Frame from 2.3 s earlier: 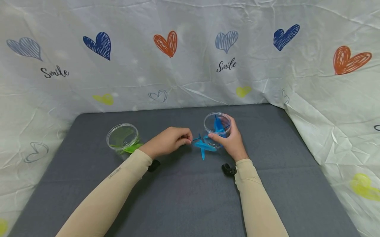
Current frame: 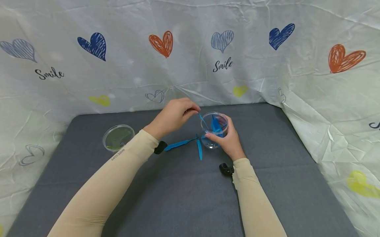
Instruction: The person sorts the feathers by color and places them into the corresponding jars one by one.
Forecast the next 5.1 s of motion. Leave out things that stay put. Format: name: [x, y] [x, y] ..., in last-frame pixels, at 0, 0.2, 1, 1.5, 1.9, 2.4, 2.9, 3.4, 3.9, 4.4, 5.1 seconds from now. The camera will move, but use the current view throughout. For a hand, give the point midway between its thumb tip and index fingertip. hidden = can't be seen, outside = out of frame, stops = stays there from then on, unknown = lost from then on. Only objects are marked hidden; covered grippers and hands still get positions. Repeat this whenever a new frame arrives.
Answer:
blue feather: [205, 123] [207, 127] [208, 140] stops
blue feather: [200, 149] [200, 149] [200, 149] [200, 149] [200, 149] [200, 149] [198, 149] [195, 150] [193, 146] [192, 130] [204, 118]
left hand: [188, 113] [191, 116] [191, 117] [185, 124] [183, 132] [184, 134] [186, 135] [185, 136] [180, 132] [181, 115] [192, 100]

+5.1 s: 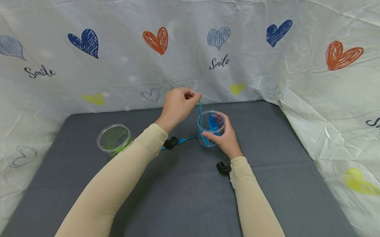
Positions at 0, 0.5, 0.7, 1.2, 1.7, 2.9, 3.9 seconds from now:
blue feather: [201, 117] [205, 115] [207, 115] [210, 120] [210, 126] hidden hidden
left hand: [188, 99] [194, 97] [195, 97] [199, 101] [199, 113] [189, 114] [180, 136]

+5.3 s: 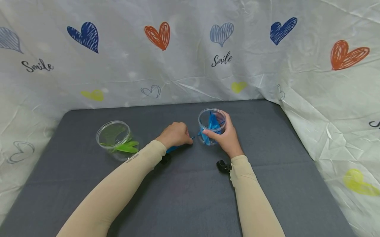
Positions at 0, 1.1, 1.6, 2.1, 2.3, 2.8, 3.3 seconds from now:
blue feather: [174, 147] [180, 127] [186, 119] [200, 111] [204, 109] [206, 120] [205, 127]
left hand: [178, 142] [179, 110] [184, 101] [195, 93] [198, 93] [200, 104] [197, 112]

